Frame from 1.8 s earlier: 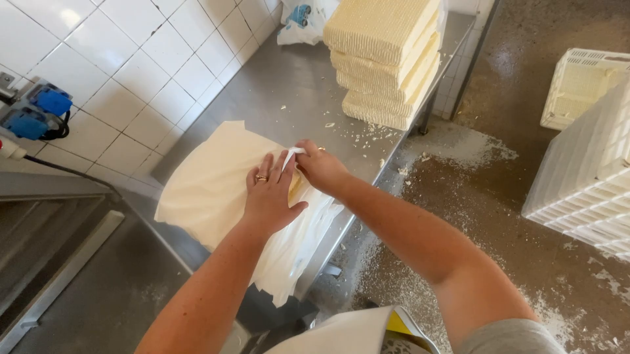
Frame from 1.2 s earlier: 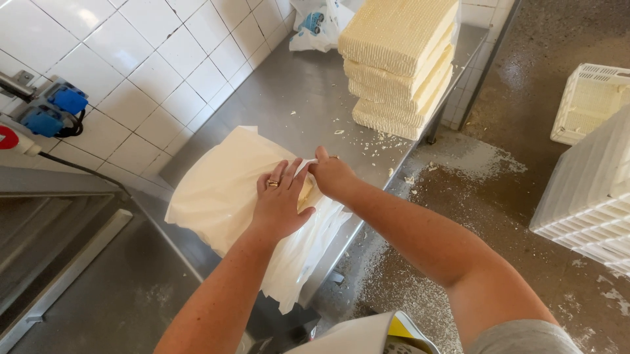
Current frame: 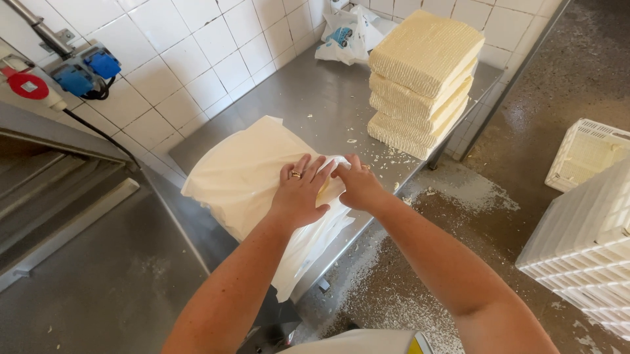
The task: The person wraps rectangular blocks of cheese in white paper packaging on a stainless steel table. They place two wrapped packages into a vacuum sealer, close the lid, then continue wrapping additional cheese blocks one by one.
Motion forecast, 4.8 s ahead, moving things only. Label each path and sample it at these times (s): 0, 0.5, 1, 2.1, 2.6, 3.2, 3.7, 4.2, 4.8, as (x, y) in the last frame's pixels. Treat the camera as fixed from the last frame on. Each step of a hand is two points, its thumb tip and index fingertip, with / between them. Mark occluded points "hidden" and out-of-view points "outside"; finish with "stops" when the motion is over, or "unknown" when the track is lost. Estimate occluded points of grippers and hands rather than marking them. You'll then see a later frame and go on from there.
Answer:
cheese block in white printed bag: (258, 175) (259, 175) (255, 180) (250, 219) outside outside outside stops
cheese block in white printed bag: hidden hidden hidden (236, 213) (236, 213) (236, 213) (236, 213) (236, 213) (266, 211)
left hand: (326, 205)/(332, 166) (328, 206)/(333, 167) (318, 205)/(329, 181) (195, 294)/(209, 275) outside outside outside outside (253, 274)/(232, 251)
right hand: (346, 196)/(335, 177) (368, 193)/(360, 189) (347, 180)/(356, 149) (352, 203)/(343, 218) (187, 290)/(186, 305) (162, 333)/(156, 336) outside (346, 248)/(357, 251) (345, 231)/(344, 219)

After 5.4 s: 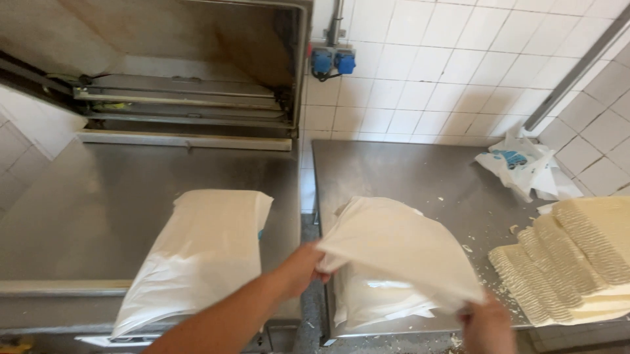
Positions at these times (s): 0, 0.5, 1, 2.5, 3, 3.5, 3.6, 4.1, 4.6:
cheese block in white printed bag: (399, 251) (209, 273) (83, 257) (74, 242) stops
cheese block in white printed bag: (379, 300) (379, 300) (379, 300) (379, 300) (391, 256) (387, 260) (392, 250) (241, 172) (192, 142)
left hand: (328, 254)/(337, 254) (53, 265)/(72, 252) outside (270, 333)/(281, 341) (338, 303)/(335, 279) (328, 291)/(336, 286) (324, 260)/(331, 249) (184, 142)/(195, 136) (156, 132)/(161, 123)
right hand: (466, 313)/(466, 307) (281, 224)/(286, 209) (138, 271)/(137, 272) (427, 306)/(459, 282) (434, 331)/(435, 329) (437, 327)/(431, 327) (456, 302)/(450, 297) (354, 154)/(350, 153) (256, 139)/(256, 133)

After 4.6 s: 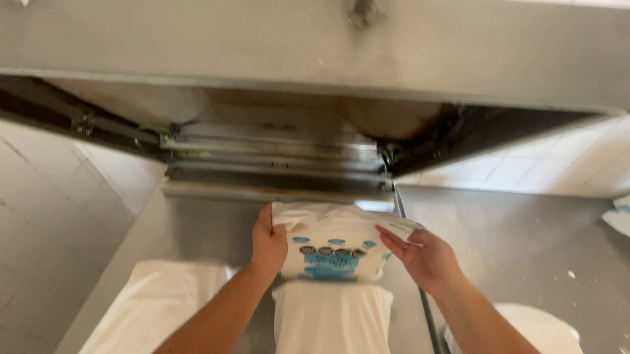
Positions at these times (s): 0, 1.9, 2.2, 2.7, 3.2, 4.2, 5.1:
cheese block in white printed bag: (333, 246) (332, 231) stops
cheese block in white printed bag: (527, 329) outside outside outside outside (154, 249) (210, 227)
left hand: (277, 220)/(278, 205) outside outside outside outside (82, 231)/(92, 216) (188, 182)/(189, 179)
right hand: (409, 241)/(409, 233) outside outside outside outside (251, 238)/(256, 240) (228, 174)/(232, 182)

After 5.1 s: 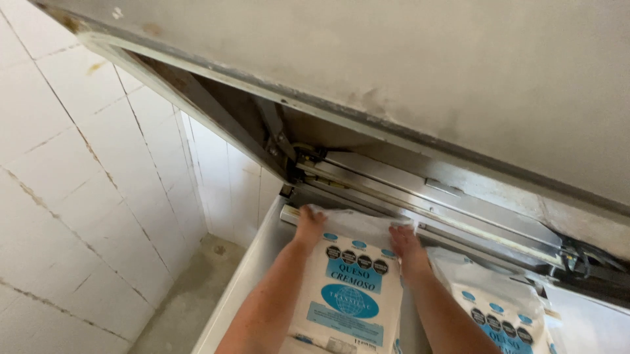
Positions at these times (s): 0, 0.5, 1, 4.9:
cheese block in white printed bag: (352, 290) (349, 294) (367, 348) hidden
steel vacuum sealer lid: (413, 98) (413, 98) (457, 116) hidden
left hand: (322, 217)/(317, 208) (339, 218)/(318, 200) outside outside
right hand: (400, 237)/(388, 241) outside outside outside

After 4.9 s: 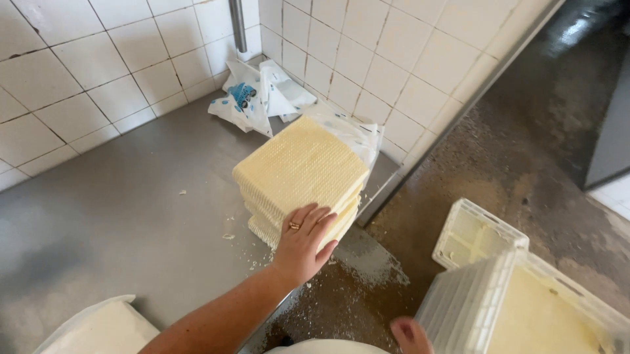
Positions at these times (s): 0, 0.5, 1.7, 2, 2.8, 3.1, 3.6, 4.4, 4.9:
left hand: (335, 242)/(333, 217) (340, 211)/(339, 190) (336, 207)/(337, 188) stops
right hand: (388, 304)/(390, 309) (345, 199)/(348, 216) (366, 224)/(369, 238) (352, 217)/(355, 228) (363, 223)/(362, 225) (394, 221)/(391, 218) (366, 218)/(374, 229) (356, 214)/(363, 228) (366, 206)/(366, 213)

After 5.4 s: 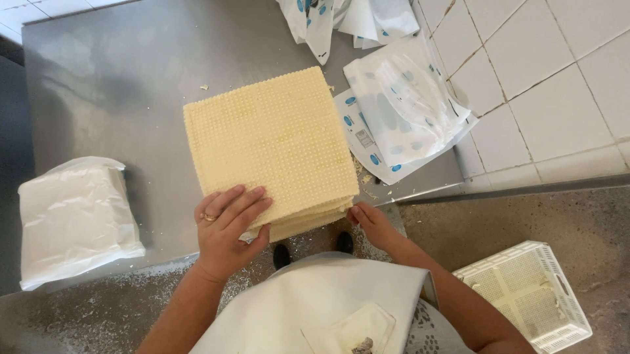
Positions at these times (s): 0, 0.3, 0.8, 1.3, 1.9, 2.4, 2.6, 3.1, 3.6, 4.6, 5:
empty white bag with blue print: (407, 101) (407, 101) (412, 98) (414, 91) (315, 336) outside outside outside outside (218, 335) (162, 320)
left hand: (267, 220)/(271, 203) (268, 220)/(272, 203) (268, 215)/(267, 193) (267, 219)/(262, 190) outside/(316, 278) outside outside outside outside (186, 311)/(193, 295) (116, 305)/(167, 289)
right hand: (355, 206)/(351, 219) (389, 219)/(385, 217) (400, 145)/(415, 136) (414, 109)/(424, 121) (317, 312)/(316, 293) outside (287, 337)/(316, 352) outside/(260, 301) (269, 330)/(263, 332) (281, 317)/(284, 312) (369, 196)/(367, 197)

